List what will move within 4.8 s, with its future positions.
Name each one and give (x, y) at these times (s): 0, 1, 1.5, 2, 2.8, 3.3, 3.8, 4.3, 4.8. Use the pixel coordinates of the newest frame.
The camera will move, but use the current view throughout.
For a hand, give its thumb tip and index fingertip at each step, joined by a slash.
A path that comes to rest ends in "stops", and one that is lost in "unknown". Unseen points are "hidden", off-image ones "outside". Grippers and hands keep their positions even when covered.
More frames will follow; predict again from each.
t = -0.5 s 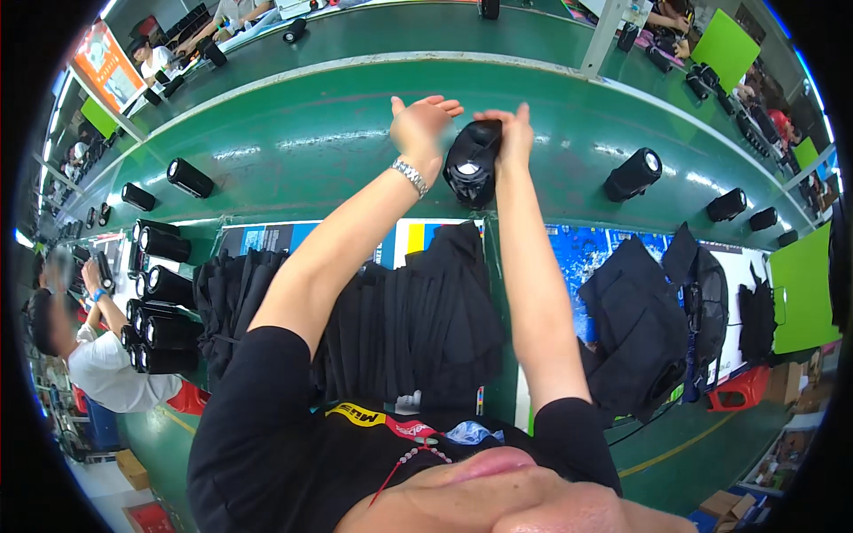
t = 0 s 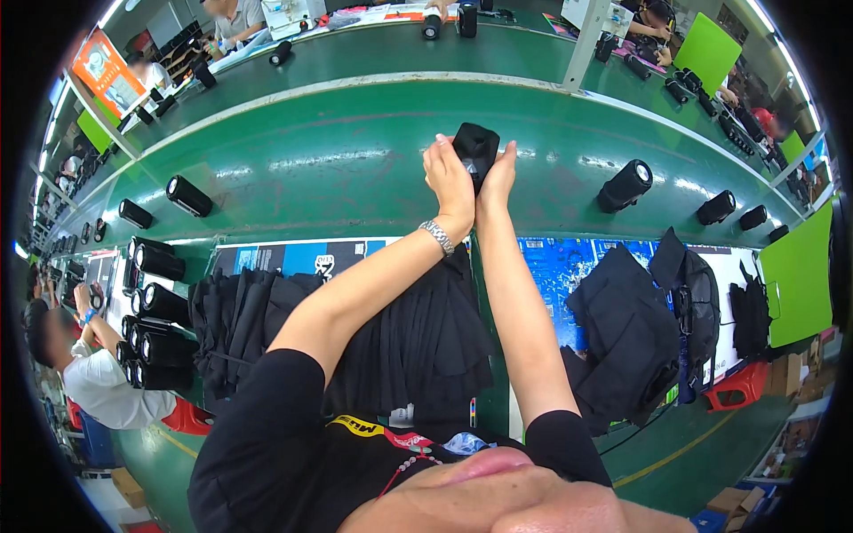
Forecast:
black cylindrical speaker: (475, 153) (490, 186) (461, 202) (404, 208) (461, 184) (487, 179) (576, 201) stops
black fabric sleeve: hidden hidden hidden hidden hidden hidden hidden (489, 304) (465, 294)
left hand: (441, 140)/(455, 142) (470, 160)/(484, 180) (408, 149)/(423, 164) (423, 260)/(422, 260) (423, 271)/(421, 270) (424, 280)/(425, 271) (435, 311)/(434, 281) (433, 299)/(432, 275) (441, 303)/(447, 267)
right hand: (521, 142)/(482, 145) (525, 168)/(507, 171) (475, 192)/(515, 162) (445, 159)/(471, 147) (498, 156)/(518, 138) (499, 169)/(530, 159) (530, 199)/(566, 195) (507, 292)/(508, 285) (490, 287)/(484, 280)

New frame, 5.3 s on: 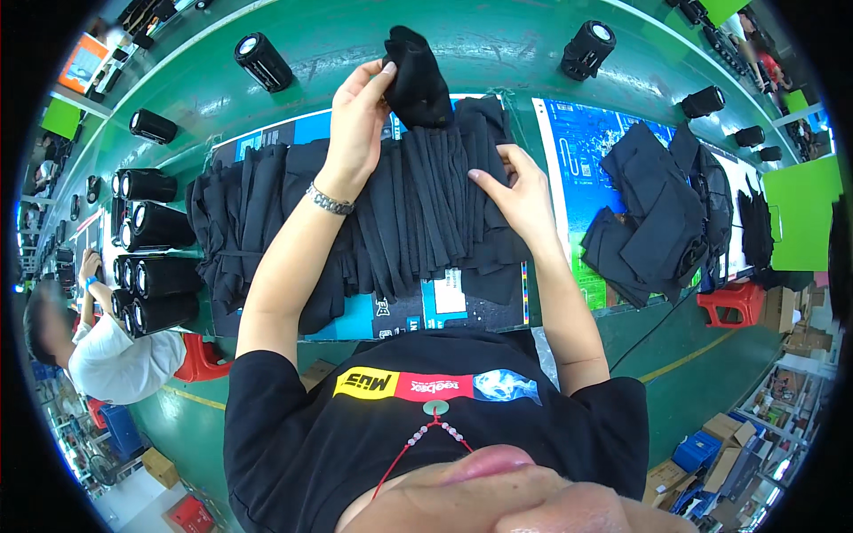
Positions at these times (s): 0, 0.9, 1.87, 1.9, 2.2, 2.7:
black fabric sleeve: (417, 80) (399, 45) (324, 75) (321, 68) (308, 37) (342, 42)
black fabric sleeve: (486, 153) (568, 142) (386, 77) (380, 76) (347, 52) (388, 55)
left hand: (393, 68)/(401, 62) (367, 28)/(386, 20) (293, 67)/(303, 61) (290, 62)/(299, 55) (283, 36)/(286, 35) (308, 40)/(313, 43)
right hand: (479, 170)/(499, 156) (601, 94)/(588, 88) (357, 50)/(354, 46) (350, 43)/(347, 38) (328, 13)/(330, 3) (353, 24)/(358, 29)

